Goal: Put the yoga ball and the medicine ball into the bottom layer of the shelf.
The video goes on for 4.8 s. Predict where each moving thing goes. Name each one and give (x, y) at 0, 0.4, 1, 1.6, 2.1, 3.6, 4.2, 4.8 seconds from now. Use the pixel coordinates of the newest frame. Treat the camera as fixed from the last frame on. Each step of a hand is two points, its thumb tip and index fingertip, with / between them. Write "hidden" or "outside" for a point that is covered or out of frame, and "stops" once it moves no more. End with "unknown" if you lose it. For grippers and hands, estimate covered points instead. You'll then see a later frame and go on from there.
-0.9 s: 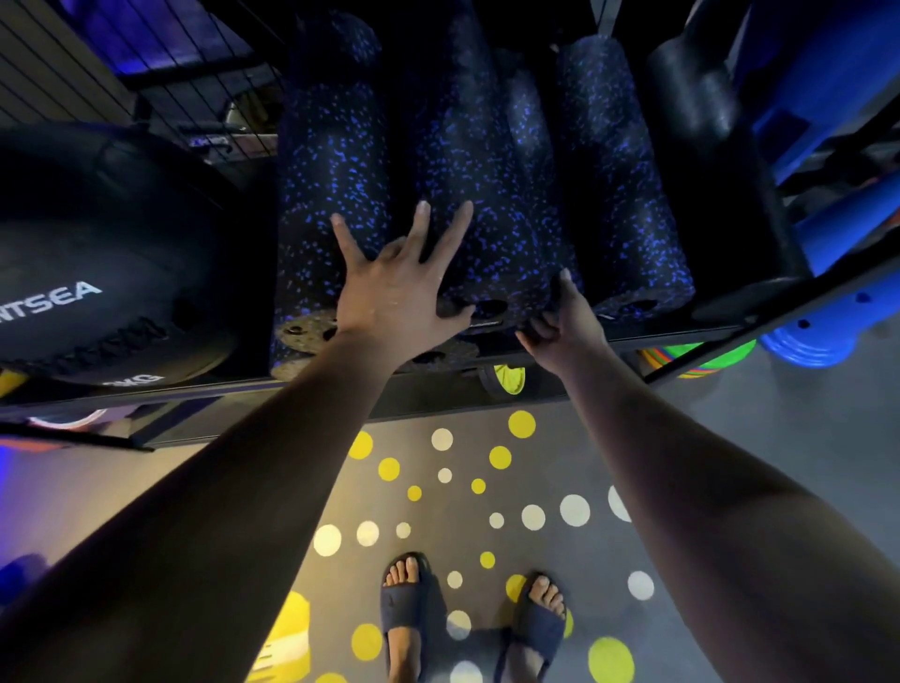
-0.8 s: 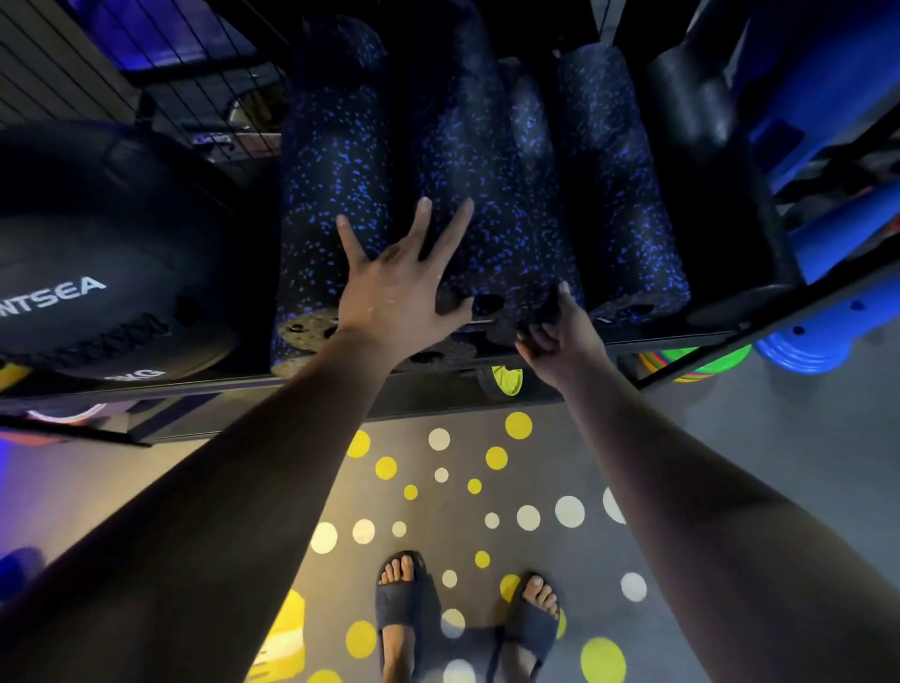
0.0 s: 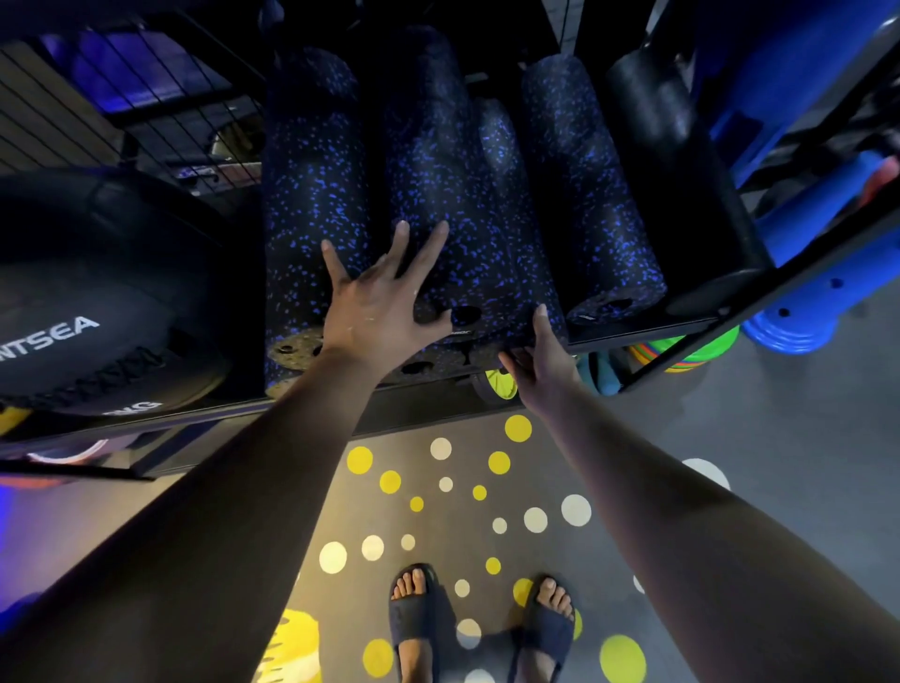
blue-speckled black foam roller: (586, 187) (586, 187) (607, 189) (617, 201) (629, 191) (583, 204) stops
left hand: (453, 310)/(438, 219) (459, 317)/(430, 218) (549, 322)/(568, 283) (558, 313)/(568, 286) (661, 337)/(679, 249) (613, 320)/(627, 276) (609, 324)/(623, 277) (605, 326)/(626, 280)
right hand: (528, 307)/(513, 335) (559, 315)/(536, 346) (627, 266)/(612, 299) (642, 293)/(619, 319) (707, 305)/(760, 259) (669, 298)/(753, 230) (670, 303)/(750, 234) (659, 301)/(747, 226)

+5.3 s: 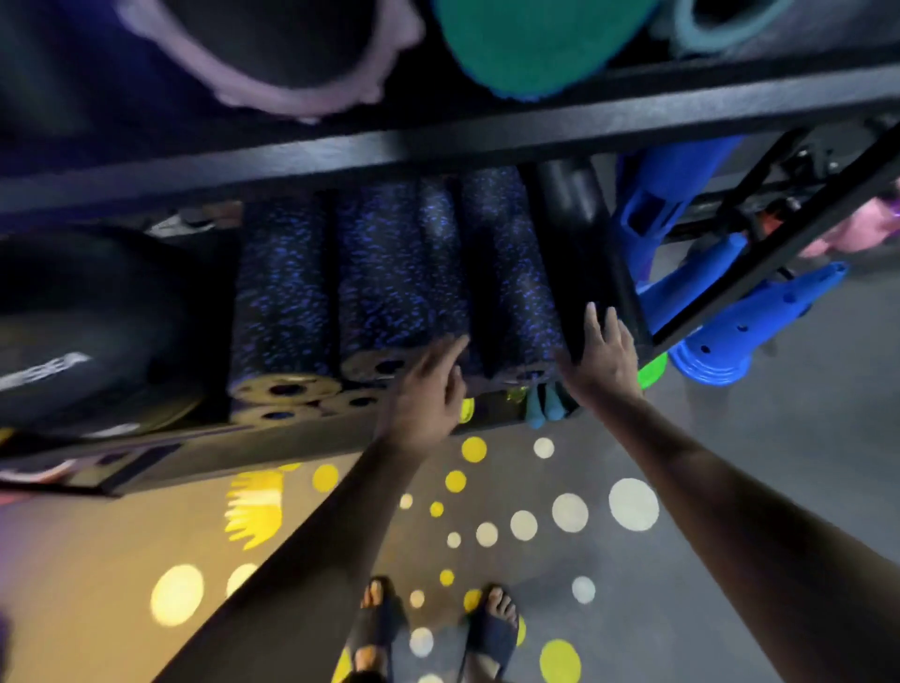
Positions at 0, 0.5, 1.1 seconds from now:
left hand: (456, 369)/(461, 336) (217, 437)/(210, 399) (244, 403)/(259, 340)
right hand: (556, 347)/(596, 307) (371, 380)/(377, 295) (401, 367)/(378, 304)

